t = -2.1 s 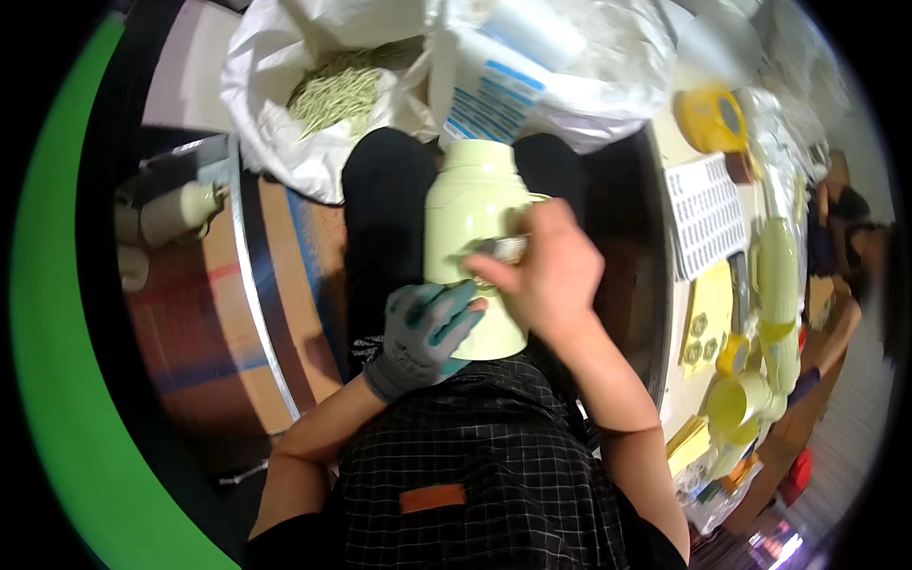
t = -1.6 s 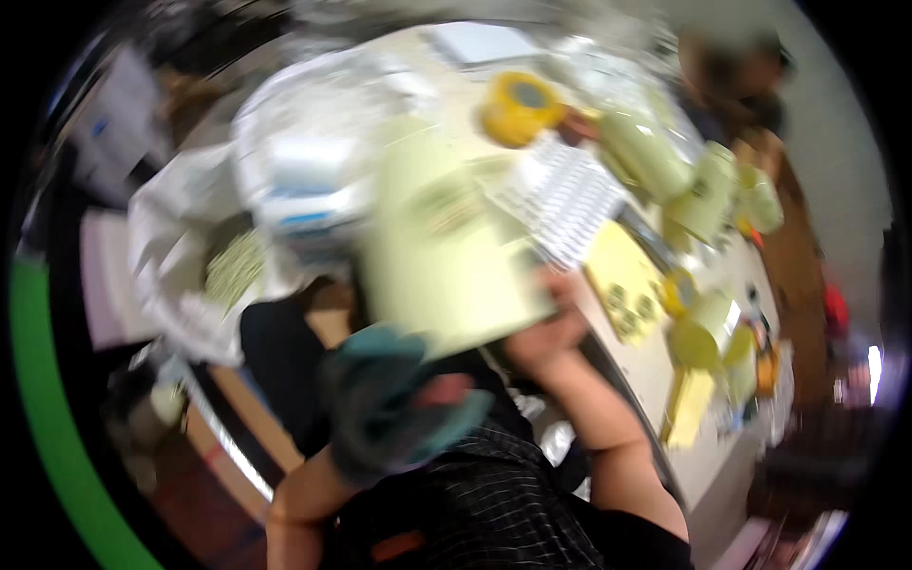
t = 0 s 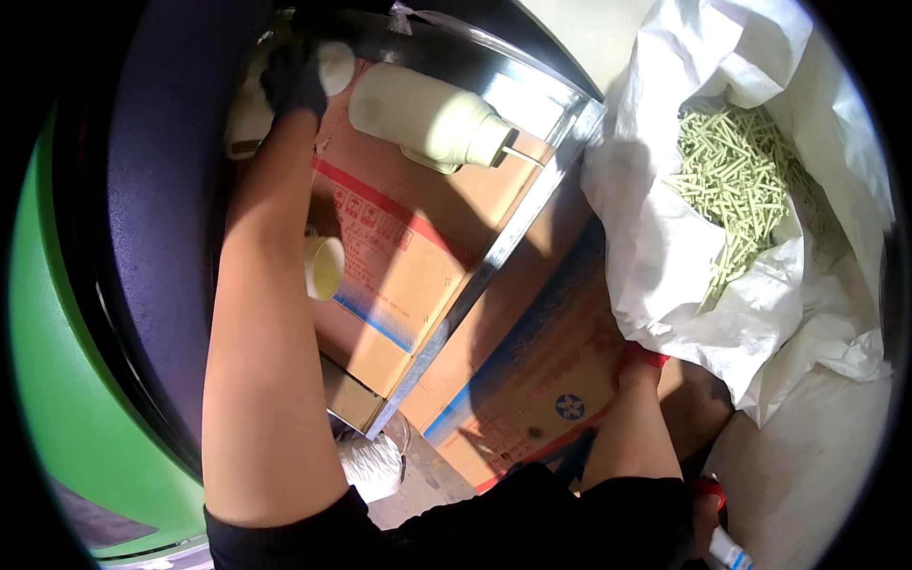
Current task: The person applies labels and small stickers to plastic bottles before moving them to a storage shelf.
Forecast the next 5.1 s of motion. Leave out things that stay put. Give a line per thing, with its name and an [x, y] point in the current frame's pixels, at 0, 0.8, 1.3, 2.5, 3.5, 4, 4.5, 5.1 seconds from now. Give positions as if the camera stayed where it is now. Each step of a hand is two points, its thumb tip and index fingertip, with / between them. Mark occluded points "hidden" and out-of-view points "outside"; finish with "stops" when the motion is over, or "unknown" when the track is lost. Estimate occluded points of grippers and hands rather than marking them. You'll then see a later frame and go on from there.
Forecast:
pale green plastic flask: [256, 107] [481, 430] outside outside outside outside outside outside
left hand: [308, 74]/[295, 44] [389, 493]/[351, 484] outside unknown

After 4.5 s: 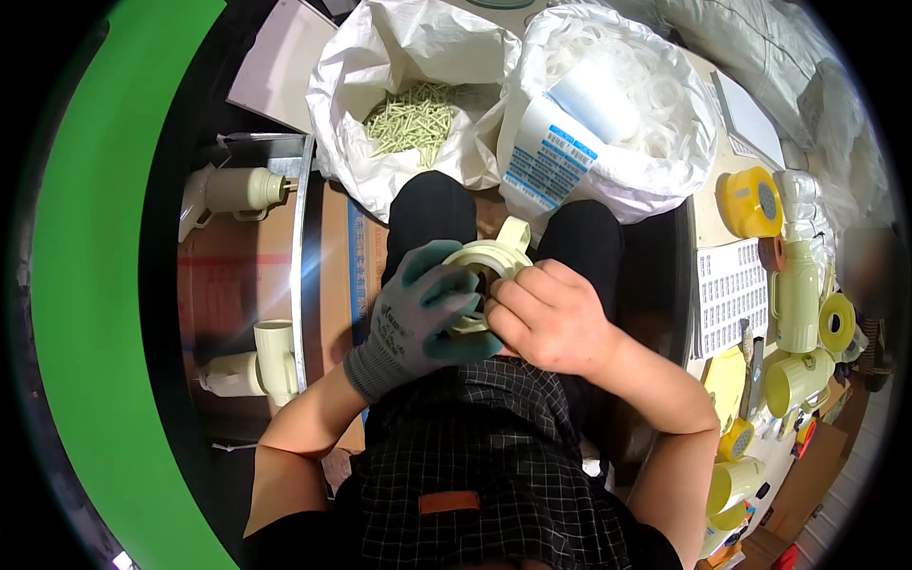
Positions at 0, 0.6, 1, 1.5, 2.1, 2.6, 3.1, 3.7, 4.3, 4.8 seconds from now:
pale green plastic flask: [489, 282] [482, 288] [491, 286] [536, 321] [506, 342] [508, 341] [506, 320] [506, 314] [509, 322] [505, 296]
blue barcode label: hidden hidden hidden hidden hidden hidden [415, 212] [430, 289] hidden hidden
left hand: [489, 338]/[472, 294] [475, 318]/[471, 273] [462, 289]/[454, 269] [512, 322]/[505, 287] [519, 190]/[511, 146] [495, 176]/[499, 151] [405, 225]/[402, 213] [412, 289]/[416, 285] [443, 365]/[451, 336] [517, 347]/[542, 328]
right hand: [507, 333]/[506, 312] [497, 353]/[502, 322] [491, 354]/[502, 327] [532, 381]/[575, 340] [560, 419]/[580, 348] [552, 417]/[580, 334] [546, 415]/[593, 336] [527, 403]/[575, 350] [537, 261]/[559, 219] [731, 356]/[736, 350]

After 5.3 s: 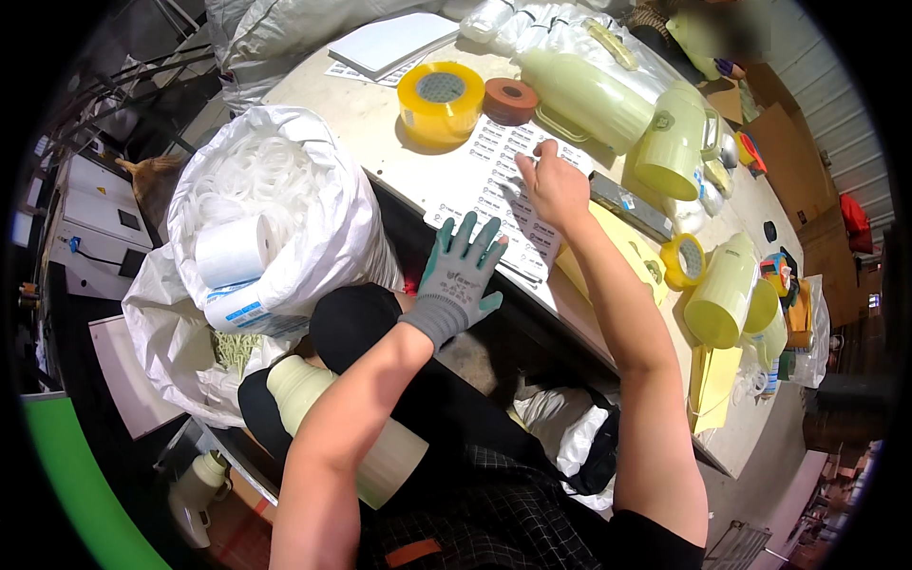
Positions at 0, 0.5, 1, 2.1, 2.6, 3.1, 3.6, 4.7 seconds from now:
pale green plastic flask: [349, 432] [349, 432] [349, 432] [360, 426] [358, 425] [352, 426] [337, 438] [325, 419]
small craft knife: [532, 160] [512, 160] [515, 161] [322, 422] [328, 409] [348, 384] [608, 304] hidden
green flower sticker: hidden hidden hidden hidden hidden hidden [607, 293] [531, 347]
left hand: [498, 295]/[504, 238] [504, 296]/[512, 239] [510, 297]/[517, 241] [394, 476]/[381, 478] [401, 480]/[362, 454] [350, 461]/[317, 437] [290, 358]/[279, 335] [496, 420]/[498, 396]
right hand: [525, 160]/[540, 160] [511, 158]/[522, 156] [515, 155]/[529, 155] [335, 423]/[358, 400] [343, 414]/[364, 389] [355, 406]/[370, 369] [596, 301]/[608, 310] [540, 325]/[556, 318]

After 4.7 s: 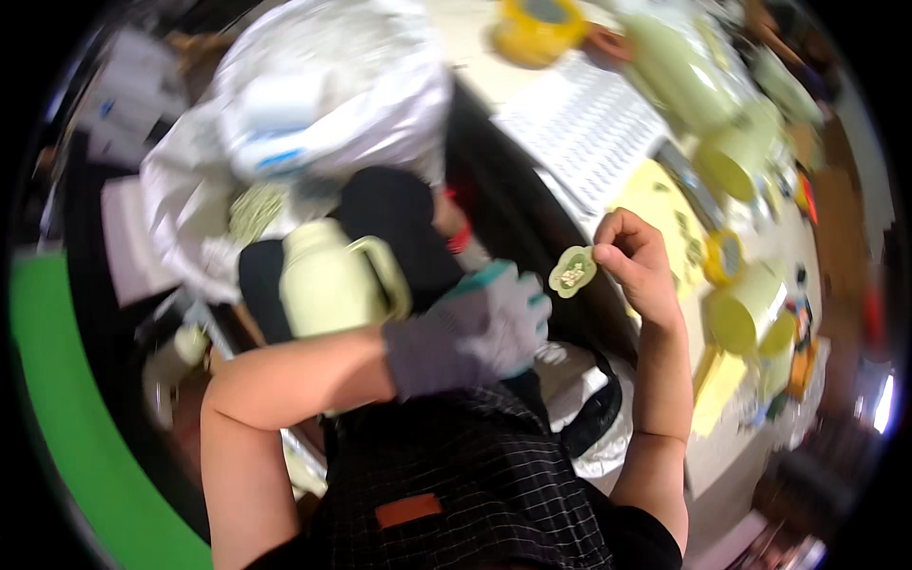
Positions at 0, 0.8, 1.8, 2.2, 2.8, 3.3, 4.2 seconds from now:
pale green plastic flask: [331, 299] [343, 322] [358, 266] hidden hidden hidden [734, 181]
pale green plastic flask: [174, 356] [174, 356] [174, 356] [174, 356] [175, 367] [185, 395] [228, 391]
small craft knife: hidden [352, 287] [460, 335] hidden hidden hidden hidden
green flower sticker: [573, 272] [343, 335] [370, 268] hidden hidden hidden hidden
left hand: [510, 344]/[519, 319] [377, 390]/[349, 384] [378, 365]/[372, 366] [308, 305]/[272, 280] [213, 328]/[205, 319] [184, 398]/[178, 397] [337, 378]/[315, 362]
right hand: [590, 250]/[605, 252] [328, 316]/[361, 290] [441, 331]/[440, 309] [683, 193]/[697, 185] [618, 137]/[648, 91] [420, 260]/[398, 242] [322, 386]/[272, 329]

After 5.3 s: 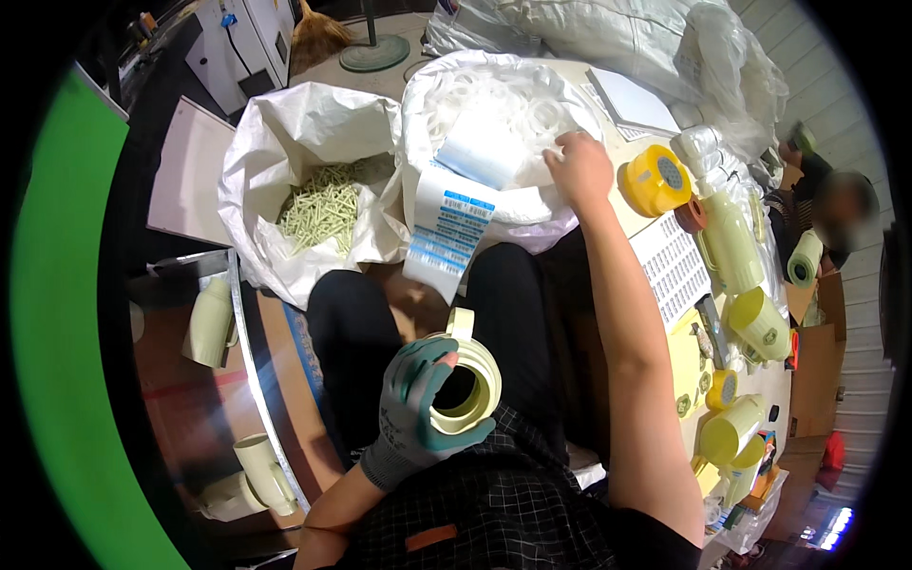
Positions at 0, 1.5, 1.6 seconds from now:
pale green plastic flask: [459, 382] [432, 367] [433, 367]
translucent white plastic ring: [553, 147] [436, 367] [435, 367]
left hand: [485, 418]/[453, 356] [450, 400]/[425, 373] [450, 402]/[426, 375]
right hand: [546, 156]/[553, 154] [472, 417]/[451, 379] [477, 418]/[452, 381]

